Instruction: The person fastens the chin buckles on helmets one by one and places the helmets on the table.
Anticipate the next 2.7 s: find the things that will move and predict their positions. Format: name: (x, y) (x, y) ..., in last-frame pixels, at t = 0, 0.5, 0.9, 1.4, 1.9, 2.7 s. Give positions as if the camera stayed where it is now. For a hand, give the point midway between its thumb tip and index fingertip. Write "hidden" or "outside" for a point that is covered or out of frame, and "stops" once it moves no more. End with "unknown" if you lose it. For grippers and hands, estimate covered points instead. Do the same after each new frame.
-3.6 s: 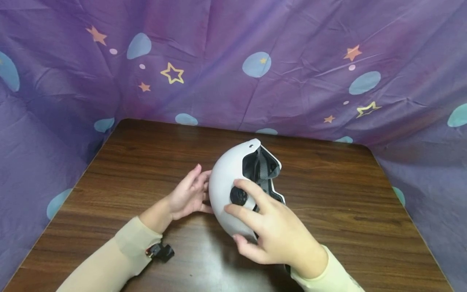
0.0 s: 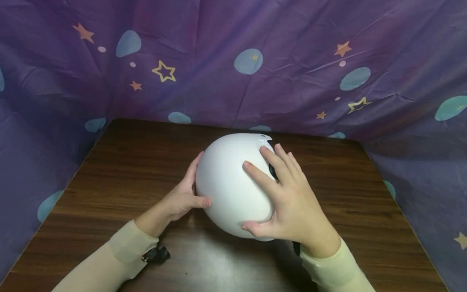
white helmet: (237, 186) (236, 185) (235, 184) (234, 187) (232, 191) (228, 193)
left hand: (216, 171) (216, 172) (216, 171) (218, 174) (224, 182) (224, 181)
right hand: (251, 193) (251, 188) (251, 184) (253, 182) stops

